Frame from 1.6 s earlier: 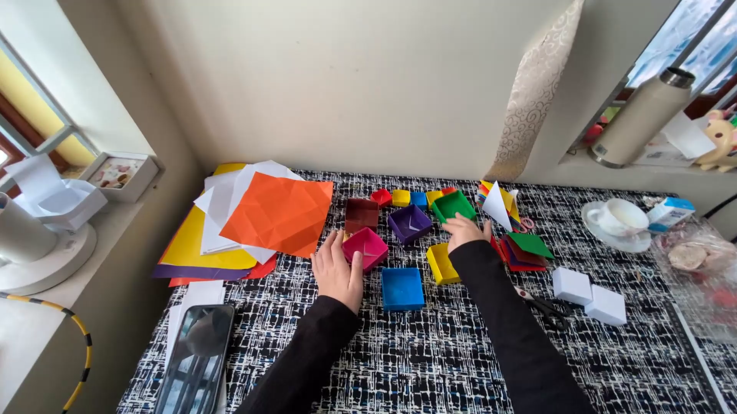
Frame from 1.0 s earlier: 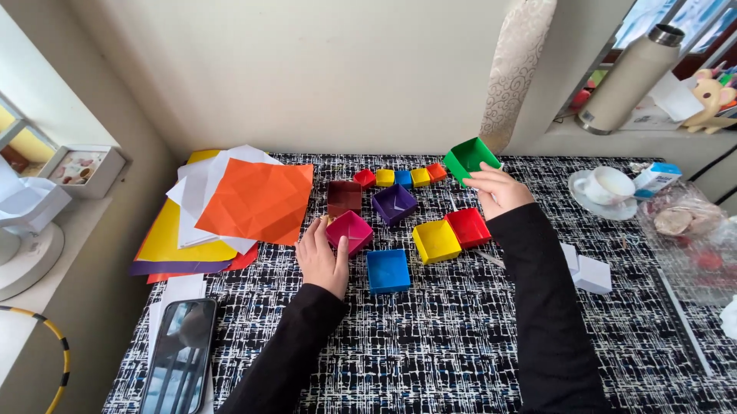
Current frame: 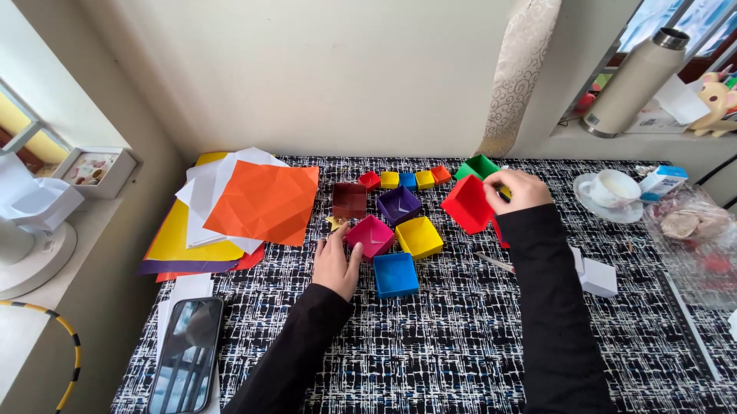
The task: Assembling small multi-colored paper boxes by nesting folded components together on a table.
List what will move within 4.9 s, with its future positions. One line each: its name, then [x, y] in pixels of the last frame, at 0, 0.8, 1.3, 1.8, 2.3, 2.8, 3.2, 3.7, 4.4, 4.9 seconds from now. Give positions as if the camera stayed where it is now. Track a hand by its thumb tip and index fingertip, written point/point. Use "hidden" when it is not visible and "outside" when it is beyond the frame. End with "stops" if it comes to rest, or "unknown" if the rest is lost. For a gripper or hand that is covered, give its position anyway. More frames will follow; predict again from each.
green paper box: [477, 170] [366, 222] [322, 223] stops
red paper box: [468, 204] [372, 273] [336, 262] [335, 263] [337, 262] [323, 261] stops
pink paper box: [371, 236] [382, 245] [390, 252] [390, 252] [390, 252] [389, 250] [387, 252] [394, 248] [400, 250] [399, 251]
yellow paper box: [419, 237] [419, 237] [419, 237] [419, 237] [419, 237] [415, 232] [438, 243] [447, 241] [460, 238] [460, 238]
blue paper box: [395, 275] [395, 275] [395, 275] [395, 275] [395, 275] [407, 289] [444, 276] [443, 287] stops
left hand: [359, 244]/[348, 226] [368, 252]/[361, 236] [321, 245]/[322, 243] [320, 249]/[324, 243] [324, 248]/[319, 226] [374, 274]/[382, 270] [376, 274]/[376, 274] [377, 266]/[379, 266] [384, 274]/[384, 272] [385, 276]/[386, 271]
right hand: [487, 183]/[487, 187] [372, 242]/[372, 241] [424, 203]/[421, 201] [447, 203]/[440, 203] [447, 213]/[444, 210] [406, 277]/[416, 254] [443, 252]/[449, 249] [417, 221]/[402, 205] [406, 236]/[388, 220] [407, 238]/[400, 230]

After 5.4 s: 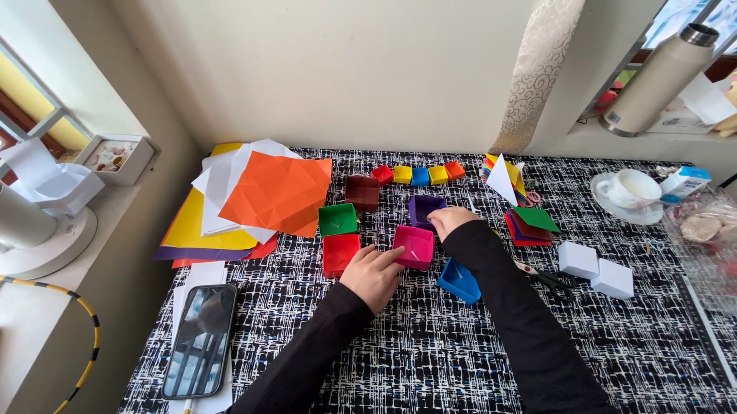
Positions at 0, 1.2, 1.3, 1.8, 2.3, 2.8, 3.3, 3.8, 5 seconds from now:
pink paper box: [413, 246] [406, 236] [406, 236] [406, 258] [408, 267] [411, 258] [410, 254] [410, 261] [404, 261]
brown paper box: [362, 193] [391, 177] [400, 183] [440, 226] [461, 223] [471, 240] [454, 245] [441, 252] [430, 255]
purple paper box: [426, 210] [441, 208] stops
left hand: [398, 277]/[399, 268] [397, 281]/[398, 256] [397, 280]/[398, 256] [402, 277]/[397, 258] [403, 294]/[395, 247] [414, 291]/[398, 237] [408, 281]/[387, 231] [408, 280]/[395, 231] [402, 264]/[395, 221]
right hand: [434, 219]/[429, 221] [411, 199]/[398, 196] [416, 199]/[410, 188] [452, 230]/[463, 212] [477, 228]/[456, 212] [498, 240]/[457, 235] [453, 257]/[454, 213] [439, 268]/[445, 221] [431, 265]/[439, 224]

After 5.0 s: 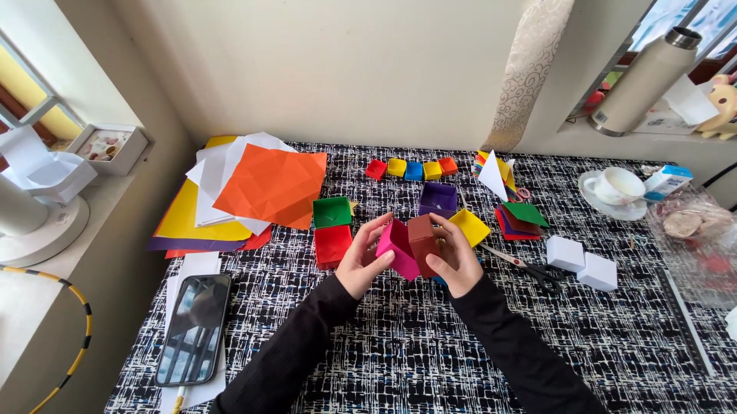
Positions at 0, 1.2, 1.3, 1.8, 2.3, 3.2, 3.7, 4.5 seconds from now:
pink paper box: [397, 250] [391, 260] [391, 259] [392, 264] [393, 267] stops
brown paper box: [423, 245] [414, 255] [413, 255] [413, 260] [412, 263] [414, 263] [414, 263] [420, 261]
left hand: [395, 253]/[389, 212] [388, 250]/[394, 223] [388, 251]/[393, 223] [390, 255]/[396, 225] [388, 258]/[399, 229] [392, 262]/[400, 235] [392, 262]/[400, 234] [403, 282]/[399, 234]
right hand: [424, 255]/[431, 215] [413, 272]/[420, 229] [414, 273]/[421, 230] [413, 274]/[417, 233] [410, 276]/[414, 236] [413, 274]/[413, 236] [413, 276]/[413, 238] [419, 273]/[419, 234]

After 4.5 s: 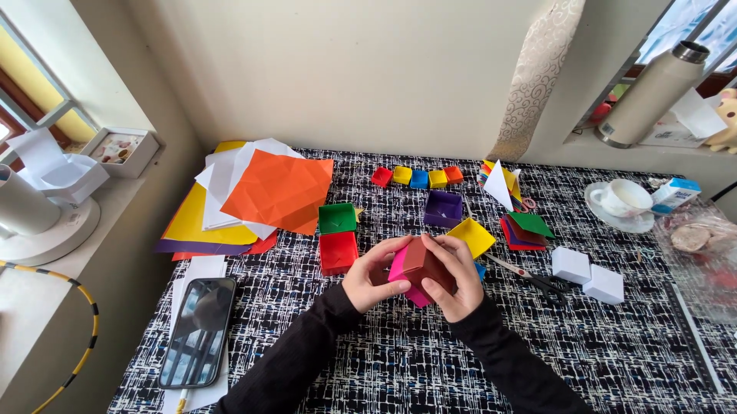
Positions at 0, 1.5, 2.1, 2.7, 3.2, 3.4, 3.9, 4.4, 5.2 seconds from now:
pink paper box: [403, 276] [406, 269] [407, 269] [416, 263] [414, 277] [412, 277] [408, 271] [409, 265] [411, 255]
brown paper box: [427, 267] [430, 262] [427, 262] [426, 244] [418, 255] [416, 255] [411, 248] [408, 243] [410, 230]
left hand: [410, 287]/[407, 239] [414, 277]/[405, 254] [412, 272]/[403, 249] [412, 270]/[394, 229] [408, 277]/[404, 229] [407, 276]/[404, 230] [405, 270]/[398, 226] [409, 273]/[386, 226] [416, 275]/[387, 226]
right hand: [426, 278]/[426, 239] [432, 273]/[432, 237] [428, 269]/[429, 234] [416, 274]/[439, 232] [416, 289]/[427, 240] [417, 289]/[427, 239] [420, 274]/[433, 229] [427, 269]/[436, 253] [429, 272]/[443, 237]

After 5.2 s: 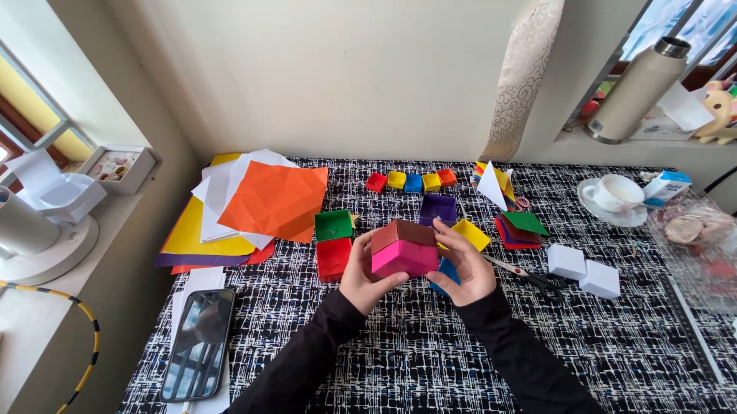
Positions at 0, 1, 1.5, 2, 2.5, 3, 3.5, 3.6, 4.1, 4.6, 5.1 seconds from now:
pink paper box: [404, 258] [416, 277] [411, 271] [411, 271] [408, 270] [410, 271] [419, 267] [416, 267] [418, 283] [413, 286] [429, 303]
brown paper box: [403, 233] [416, 255] [410, 252] [410, 253] [409, 252] [413, 245] [422, 248] [420, 248] [423, 256] [428, 262] [436, 276]
left hand: [411, 278]/[381, 230] [418, 283]/[417, 268] [407, 280]/[390, 236] [407, 283]/[391, 234] [404, 279]/[387, 231] [401, 269]/[395, 237] [403, 273]/[394, 243] [404, 273]/[393, 243] [406, 275]/[397, 247] [410, 287]/[392, 236] [414, 292]/[414, 253]
right hand: [423, 274]/[435, 238] [412, 283]/[412, 261] [414, 283]/[435, 238] [419, 280]/[429, 240] [421, 278]/[427, 235] [433, 264]/[423, 229] [440, 247]/[427, 233] [441, 250]/[431, 232] [450, 248]/[430, 227] [455, 246]/[429, 229] [453, 238]/[427, 243]

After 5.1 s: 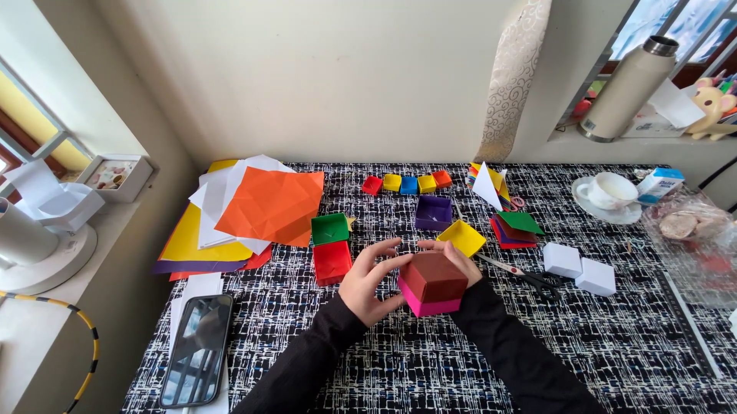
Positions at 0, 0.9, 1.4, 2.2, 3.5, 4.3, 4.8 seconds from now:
pink paper box: [426, 304] [400, 236] [386, 258] [392, 259] [387, 219] stops
brown paper box: [433, 276] [401, 217] [385, 234] [391, 237] [392, 199] [383, 203] [384, 205]
left hand: [411, 293]/[410, 254] [388, 265]/[362, 220] [392, 264]/[361, 216] [395, 269]/[363, 221] [376, 247]/[361, 230] [354, 238]/[350, 231] [373, 248]/[368, 239]
right hand: [450, 239]/[424, 244] [413, 235]/[424, 196] [400, 250]/[402, 213] [405, 251]/[407, 216] [402, 221]/[411, 176] [395, 222]/[392, 184] [444, 225]/[437, 205]

